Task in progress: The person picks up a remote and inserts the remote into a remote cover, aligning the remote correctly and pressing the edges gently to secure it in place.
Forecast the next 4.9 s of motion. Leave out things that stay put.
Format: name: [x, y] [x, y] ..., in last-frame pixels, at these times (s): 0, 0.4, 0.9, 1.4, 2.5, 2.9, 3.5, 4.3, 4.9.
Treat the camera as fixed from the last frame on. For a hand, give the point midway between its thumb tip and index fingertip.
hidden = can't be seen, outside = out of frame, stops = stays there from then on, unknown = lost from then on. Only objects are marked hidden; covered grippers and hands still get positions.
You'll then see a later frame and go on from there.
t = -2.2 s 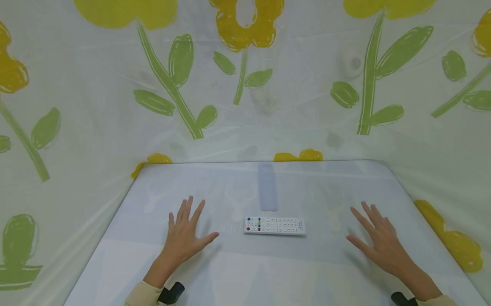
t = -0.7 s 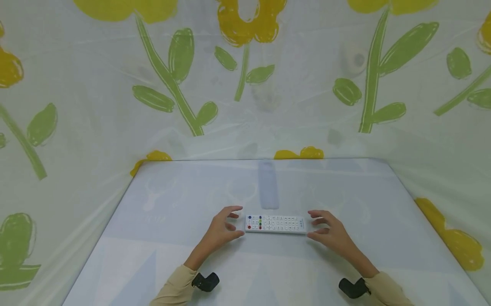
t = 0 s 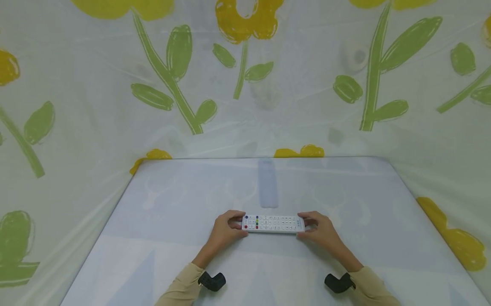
white remote control: [273, 224] [273, 224] [273, 221] [272, 218] [274, 211] [276, 207] [272, 205] [270, 207] [269, 207]
left hand: [244, 225] [244, 226] [243, 221] [242, 219] [242, 203] [243, 196] [246, 190] [247, 191] [250, 190]
right hand: [297, 226] [297, 226] [298, 224] [298, 221] [298, 220] [299, 221] [289, 225] [282, 229] [277, 227]

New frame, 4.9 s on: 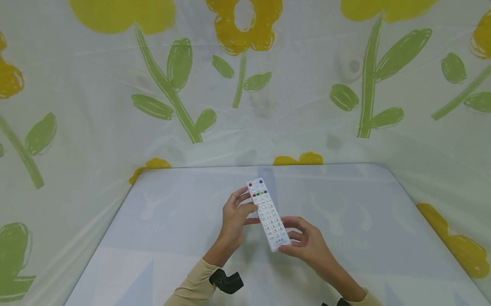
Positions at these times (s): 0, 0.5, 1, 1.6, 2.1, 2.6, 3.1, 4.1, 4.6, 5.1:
white remote control: [269, 214] [265, 213] [267, 212] [268, 206] [270, 204] [270, 200] [271, 198] [275, 175] [274, 157] [271, 150]
left hand: [250, 197] [250, 196] [252, 195] [258, 198] [260, 202] [263, 203] [264, 198] [267, 172] [267, 160] [262, 150]
right hand: [277, 235] [276, 226] [275, 212] [274, 206] [276, 205] [278, 201] [275, 198] [279, 173] [276, 161] [275, 146]

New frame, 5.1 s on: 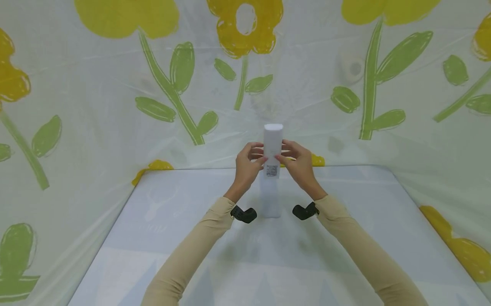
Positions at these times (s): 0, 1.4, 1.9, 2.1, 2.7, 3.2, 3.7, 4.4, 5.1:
white remote control: [272, 151] [268, 152] [270, 155] [269, 157] [271, 160] [268, 160] stops
left hand: [263, 151] [263, 153] [264, 155] [264, 158] [265, 161] [262, 161] [260, 161] [257, 161] [259, 164]
right hand: [276, 148] [272, 148] [274, 152] [273, 153] [272, 174] [272, 180] [274, 184] [275, 181] [271, 171]

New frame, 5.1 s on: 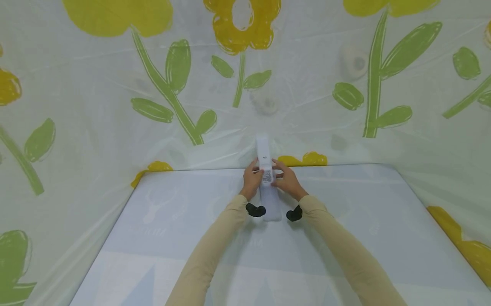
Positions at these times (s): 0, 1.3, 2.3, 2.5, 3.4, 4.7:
translucent remote cover: [270, 200] [269, 204] [270, 205] [269, 207] [271, 210] [269, 213]

